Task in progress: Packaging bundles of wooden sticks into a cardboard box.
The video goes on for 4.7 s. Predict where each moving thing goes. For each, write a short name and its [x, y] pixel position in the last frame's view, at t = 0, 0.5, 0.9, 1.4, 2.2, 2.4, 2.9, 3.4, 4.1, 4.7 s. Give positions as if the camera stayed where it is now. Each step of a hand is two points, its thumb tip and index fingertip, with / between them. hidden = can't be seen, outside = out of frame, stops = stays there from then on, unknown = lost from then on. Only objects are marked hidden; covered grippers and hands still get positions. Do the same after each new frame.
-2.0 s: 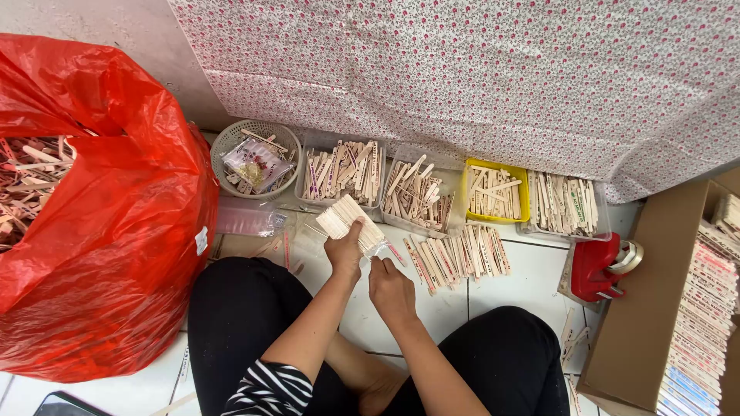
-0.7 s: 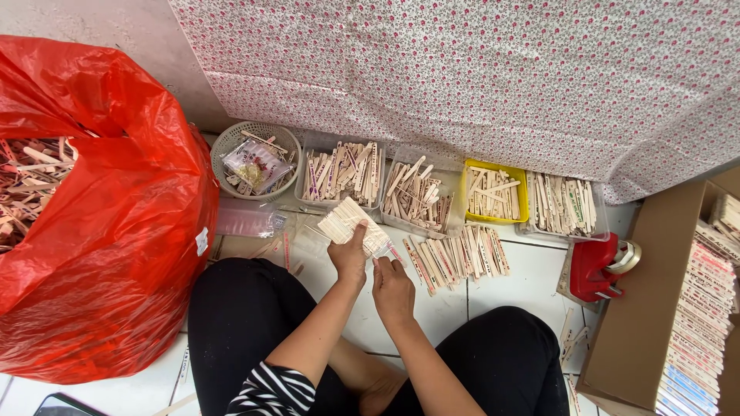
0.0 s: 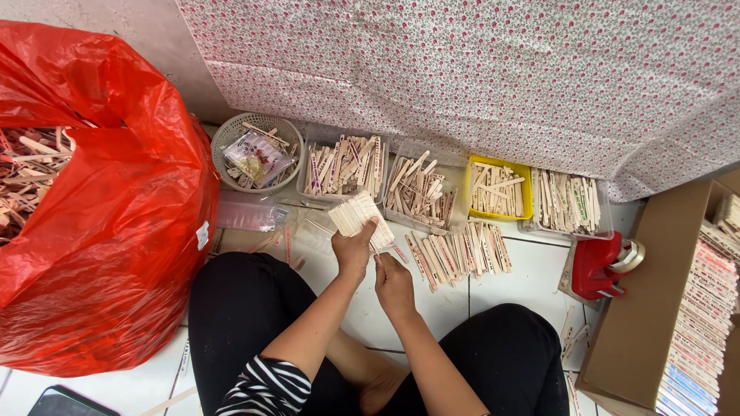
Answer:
bundle of wooden sticks in clear plastic bag: [361, 223] [360, 221] [370, 227] [357, 224] [370, 235] [379, 246] [381, 254] [383, 239] [396, 246] [396, 242]
left hand: [380, 222]/[365, 214] [365, 213]/[357, 218] [390, 232]/[380, 231] [369, 224]/[362, 227] [369, 226]/[360, 227] [376, 245]/[366, 235] [390, 255]/[371, 239] [385, 235]/[370, 225] [398, 253]/[396, 249] [405, 245]/[399, 238]
right hand: [377, 257]/[379, 270] [386, 268]/[388, 272] [382, 263]/[383, 266] [386, 266]/[388, 268] [399, 256]/[399, 255] [413, 260]/[419, 260] [410, 266]/[412, 271] [422, 251]/[414, 246] [397, 248]/[402, 236] [407, 239]/[411, 231]

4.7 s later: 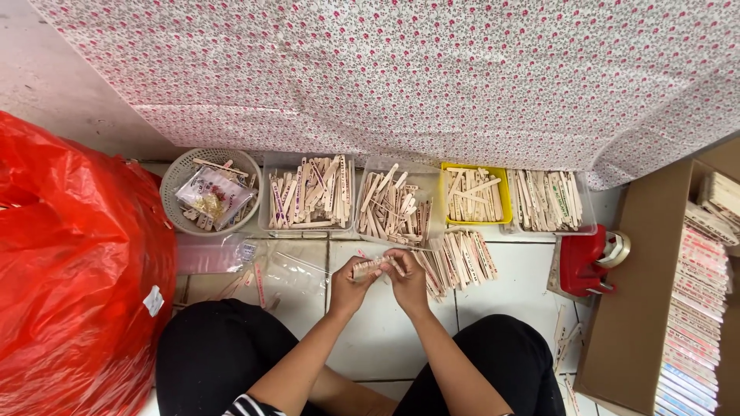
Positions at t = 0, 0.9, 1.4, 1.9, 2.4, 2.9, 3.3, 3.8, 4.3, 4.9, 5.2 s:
bundle of wooden sticks in clear plastic bag: [371, 268] [372, 277] [374, 280] [373, 282] [383, 281] [385, 298] [374, 298] [377, 278] [378, 270] [372, 262] [372, 259]
left hand: [380, 271]/[373, 264] [370, 270]/[369, 271] [377, 277]/[373, 259] [376, 276]/[372, 259] [376, 268]/[375, 258] [376, 279]/[381, 271] [369, 268]/[372, 266] [372, 270]/[372, 260] [367, 265]/[358, 257] [363, 264]/[362, 261] [357, 259]/[362, 250]
right hand: [382, 263]/[385, 254] [378, 268]/[379, 254] [377, 278]/[369, 271] [376, 274]/[371, 263] [379, 272]/[385, 266] [382, 286]/[385, 276] [379, 282]/[383, 272] [391, 271]/[391, 259] [390, 265]/[396, 258] [381, 265]/[382, 262] [382, 259]/[383, 252]

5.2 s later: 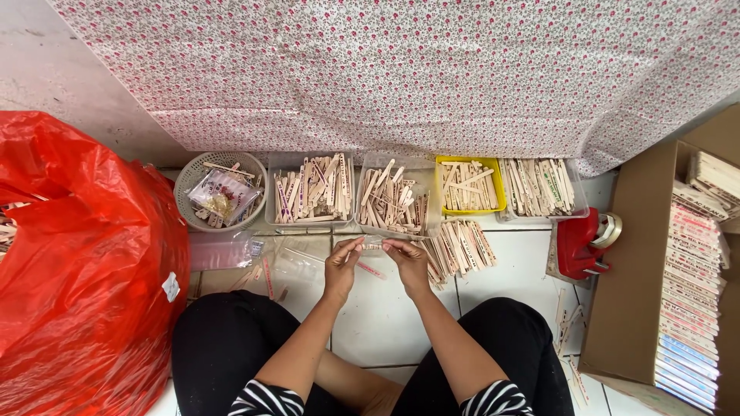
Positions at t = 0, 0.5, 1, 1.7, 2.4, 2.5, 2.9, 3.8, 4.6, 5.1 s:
bundle of wooden sticks in clear plastic bag: [373, 246] [373, 244] [375, 241] [371, 243] [411, 242] [439, 244] [484, 259] [467, 257] [405, 263] [427, 267]
left hand: [359, 247]/[364, 238] [361, 245]/[366, 241] [361, 245]/[368, 248] [370, 245]/[358, 256] [410, 239]/[407, 233] [438, 239]/[434, 232] [483, 254]/[480, 247] [463, 249]/[461, 245] [398, 261]/[397, 253] [423, 262]/[421, 257]
right hand: [382, 245]/[383, 239] [383, 247]/[382, 240] [391, 245]/[386, 250] [377, 246]/[377, 240] [413, 239]/[419, 226] [484, 238]/[494, 226] [584, 255]/[578, 257] [590, 269]/[582, 274] [592, 270]/[581, 276] [543, 261]/[541, 264]

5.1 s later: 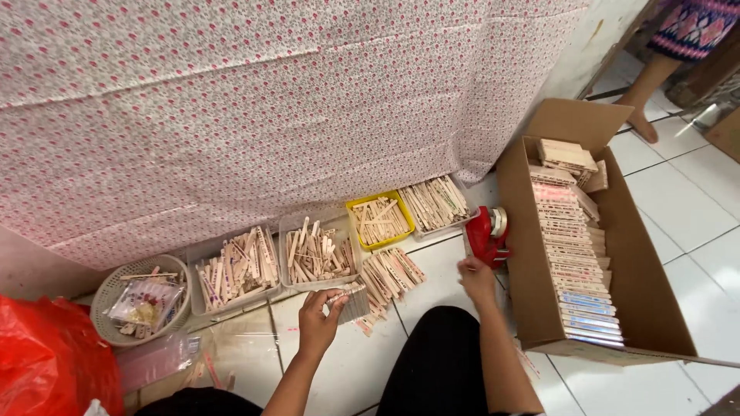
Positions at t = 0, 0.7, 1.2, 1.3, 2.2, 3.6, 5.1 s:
bundle of wooden sticks in clear plastic bag: [350, 302] [311, 304] [311, 305] [312, 305] [317, 305] [458, 273] hidden
single pink printed stick: [254, 342] [254, 342] [254, 342] [254, 342] hidden hidden [316, 327]
left hand: [345, 298]/[343, 295] [305, 306]/[302, 303] [309, 309]/[306, 303] [309, 308]/[307, 302] [312, 314]/[310, 300] [364, 282]/[363, 262] [321, 322]/[325, 316]
right hand: [457, 263]/[457, 265] [321, 300]/[335, 268] [317, 305]/[331, 271] [315, 305]/[331, 271] [316, 308]/[326, 286] [472, 282]/[470, 280] [390, 356]/[394, 340]

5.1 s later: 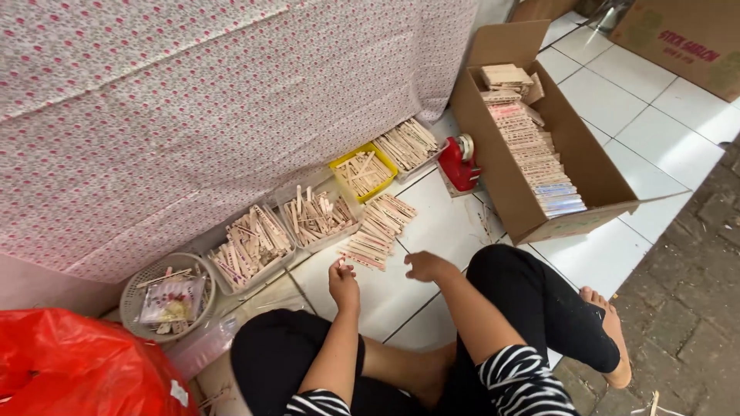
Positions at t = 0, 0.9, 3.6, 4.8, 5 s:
single pink printed stick: [343, 263] [348, 292] [354, 267] hidden hidden
left hand: [342, 266]/[343, 261] [338, 285]/[333, 286] [308, 344]/[299, 362] [359, 247]/[356, 244] [354, 245]/[354, 240]
right hand: [407, 275]/[406, 263] [362, 267]/[369, 241] [368, 253]/[369, 237] [359, 261]/[352, 255] [360, 259]/[357, 254]

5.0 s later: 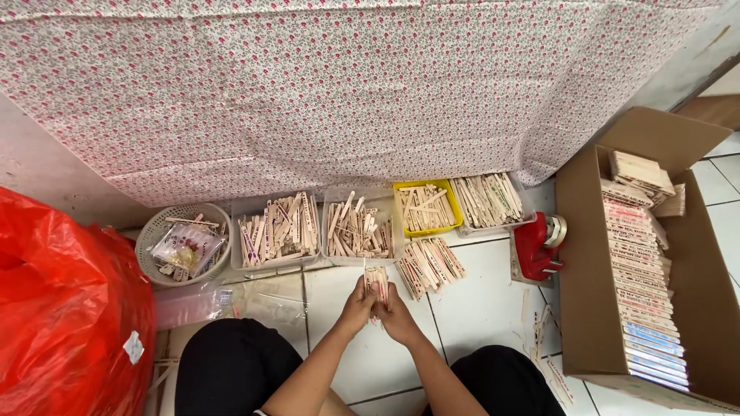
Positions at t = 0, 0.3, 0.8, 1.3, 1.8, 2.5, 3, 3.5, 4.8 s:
left hand: [376, 283]/[380, 276] [371, 286]/[378, 290] [367, 283]/[373, 284] [359, 280]/[367, 280] [369, 284]/[374, 280] [367, 285]/[374, 280] [361, 282]/[368, 279] [360, 282]/[359, 274] [368, 284]/[373, 281]
right hand: [376, 301]/[375, 294] [376, 299]/[379, 293] [371, 298]/[370, 290] [385, 292]/[400, 277] [375, 296]/[377, 288] [379, 294]/[381, 284] [370, 299]/[373, 280] stops

